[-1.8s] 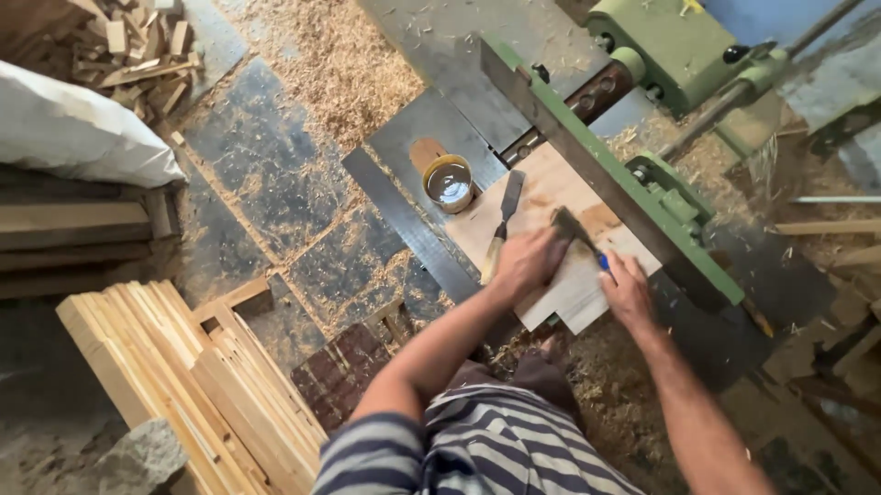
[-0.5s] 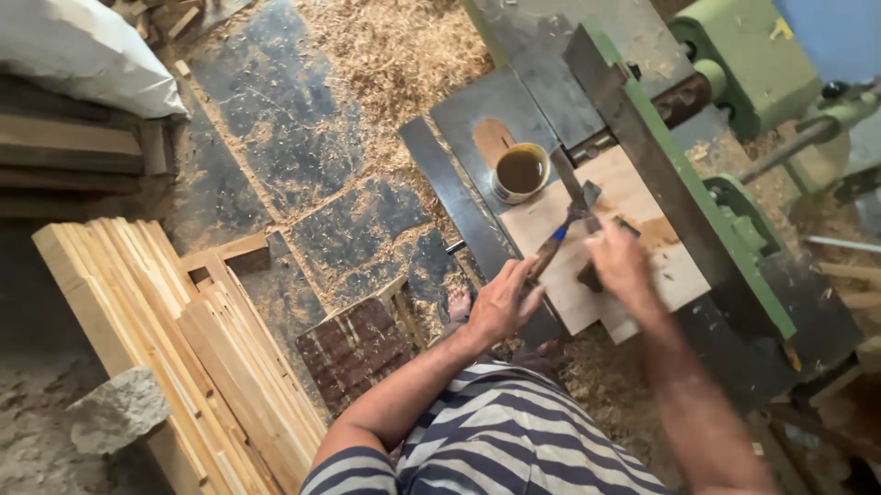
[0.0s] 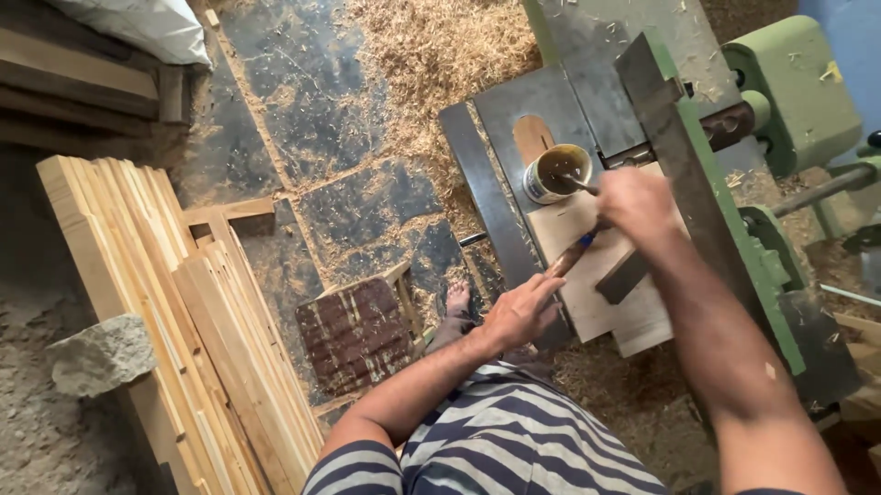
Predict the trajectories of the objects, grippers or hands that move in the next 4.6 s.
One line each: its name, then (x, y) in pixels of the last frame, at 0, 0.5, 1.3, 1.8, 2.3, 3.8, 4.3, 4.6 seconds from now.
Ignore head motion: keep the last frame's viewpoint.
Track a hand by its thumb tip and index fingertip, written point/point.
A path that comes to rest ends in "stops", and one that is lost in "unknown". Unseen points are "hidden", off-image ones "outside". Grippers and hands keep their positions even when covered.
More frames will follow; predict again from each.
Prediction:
chisel with pale wooden handle: (595, 191) (673, 317) (682, 330) (702, 317) (688, 329) (688, 343) (692, 342) (723, 293)
left hand: (555, 310)/(562, 280) (576, 319)/(585, 298) (652, 320)/(663, 278) (672, 309)/(683, 260) (658, 320)/(668, 271) (653, 330)/(655, 282) (638, 321)/(652, 280) (697, 274)/(699, 229)
right hand: (610, 196)/(609, 198) (684, 331)/(675, 322) (667, 356)/(685, 331) (693, 332)/(702, 313) (679, 349)/(688, 327) (687, 347)/(690, 326) (695, 349)/(698, 329) (718, 298)/(720, 282)

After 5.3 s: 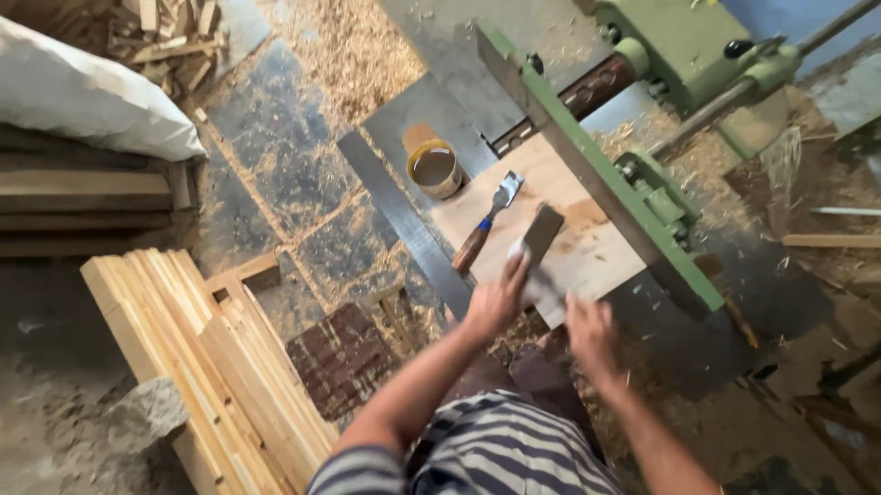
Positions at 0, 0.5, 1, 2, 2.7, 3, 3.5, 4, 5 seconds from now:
chisel with pale wooden handle: (562, 298) (564, 286) (566, 278) (576, 268) (567, 281) (578, 260) (582, 254) (578, 254) (567, 275)
left hand: (533, 300)/(523, 253) (530, 291)/(526, 246) (539, 281)/(529, 234) (552, 272)/(539, 223) (541, 280)/(534, 234) (553, 259)/(543, 216) (556, 258)/(544, 213) (550, 252)/(540, 208) (547, 283)/(544, 245)
right hand: (570, 314)/(570, 294) (577, 308)/(574, 287) (577, 295)/(578, 275) (580, 285)/(586, 262) (576, 303)/(579, 278) (583, 277)/(587, 255) (588, 274)/(592, 252) (583, 272)/(589, 249) (573, 299)/(579, 272)

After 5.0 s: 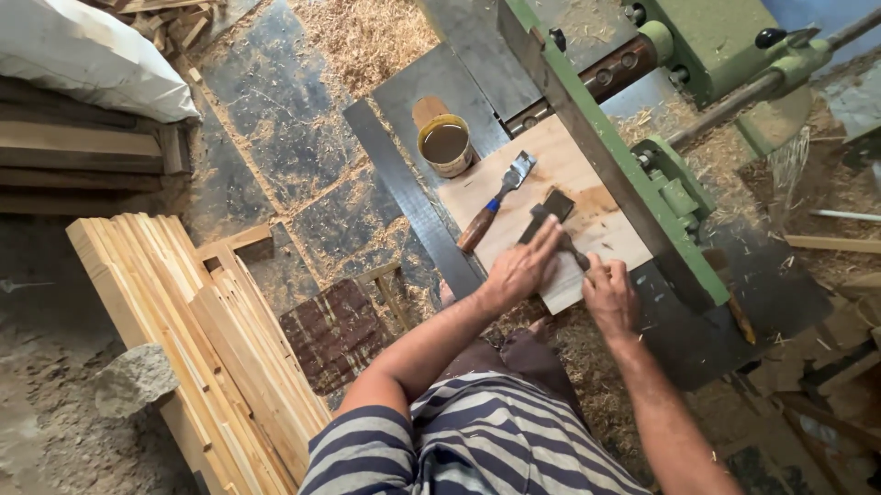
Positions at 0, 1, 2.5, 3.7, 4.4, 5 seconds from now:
chisel with pale wooden handle: (580, 257) (605, 240) (589, 260) (586, 247) (573, 272) (594, 243)
left hand: (559, 263)/(560, 225) (587, 248)/(577, 201) (564, 272)/(553, 221) (560, 252)/(552, 204) (548, 276)/(541, 226) (569, 270)/(569, 229)
right hand: (582, 282)/(590, 256) (612, 262)/(611, 243) (600, 276)/(595, 258) (594, 264)/(592, 241) (583, 290)/(579, 268) (590, 260)/(602, 237)

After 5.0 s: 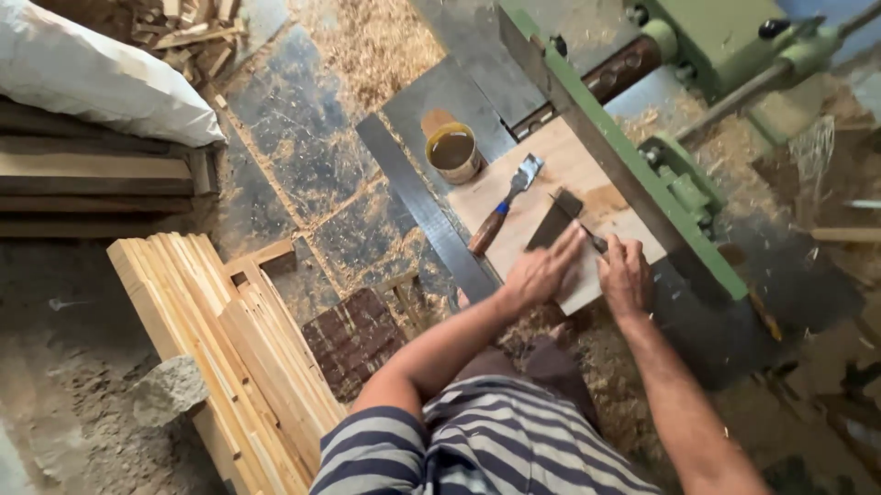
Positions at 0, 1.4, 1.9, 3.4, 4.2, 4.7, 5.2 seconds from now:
chisel with pale wooden handle: (599, 243) (582, 255) (582, 260) (577, 302) (608, 251) (608, 261) (603, 280)
left hand: (575, 271)/(573, 231) (555, 260)/(548, 218) (556, 269)/(548, 224) (545, 305)/(545, 264) (582, 261)/(574, 214) (578, 276)/(573, 231) (567, 288)/(565, 244)
right hand: (597, 261)/(608, 237) (589, 270)/(588, 250) (591, 275)/(588, 255) (586, 313)/(584, 293) (616, 264)/(616, 247) (622, 282)/(616, 262) (612, 292)/(608, 277)

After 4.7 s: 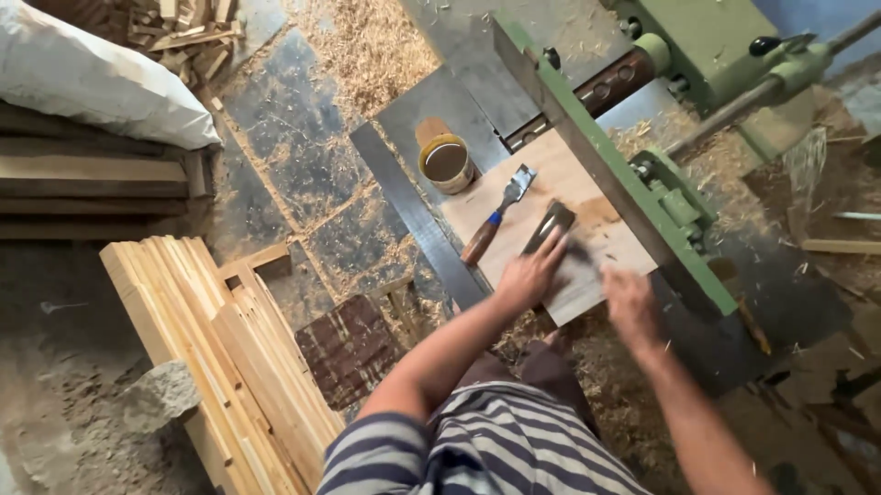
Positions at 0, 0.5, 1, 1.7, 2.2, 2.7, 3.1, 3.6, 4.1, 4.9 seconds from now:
chisel with pale wooden handle: (596, 265) (591, 284) (584, 284) (603, 266) (577, 304) (583, 294) (577, 312) (575, 311) (578, 299) (581, 288)
left hand: (567, 280)/(562, 236) (556, 292)/(554, 249) (548, 292)/(547, 252) (578, 298)/(593, 262) (551, 301)/(544, 258) (554, 297)/(546, 249) (548, 307)/(540, 260) (551, 301)/(541, 257) (552, 299)/(543, 255) (550, 291)/(542, 243)
right hand: (610, 286)/(604, 267) (599, 297)/(596, 281) (595, 297)/(594, 274) (614, 294)/(620, 266) (588, 332)/(593, 306) (596, 316)/(594, 296) (590, 334)/(593, 307) (588, 328)/(591, 302) (591, 326)/(590, 299) (592, 315)/(593, 288)

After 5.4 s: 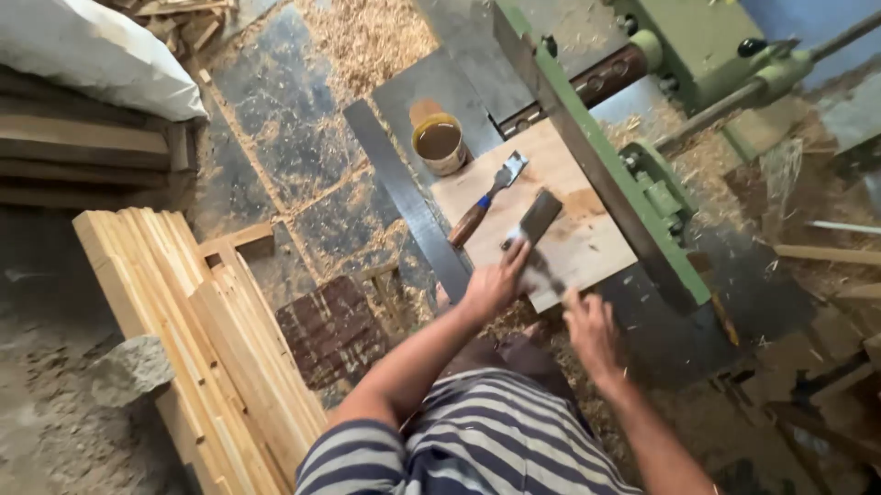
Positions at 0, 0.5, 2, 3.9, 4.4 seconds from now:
chisel with pale wooden handle: (557, 286) (558, 298) (550, 288) (543, 297) (545, 289)
left hand: (532, 288)/(525, 241) (530, 292)/(520, 249) (531, 294)/(511, 250) stops

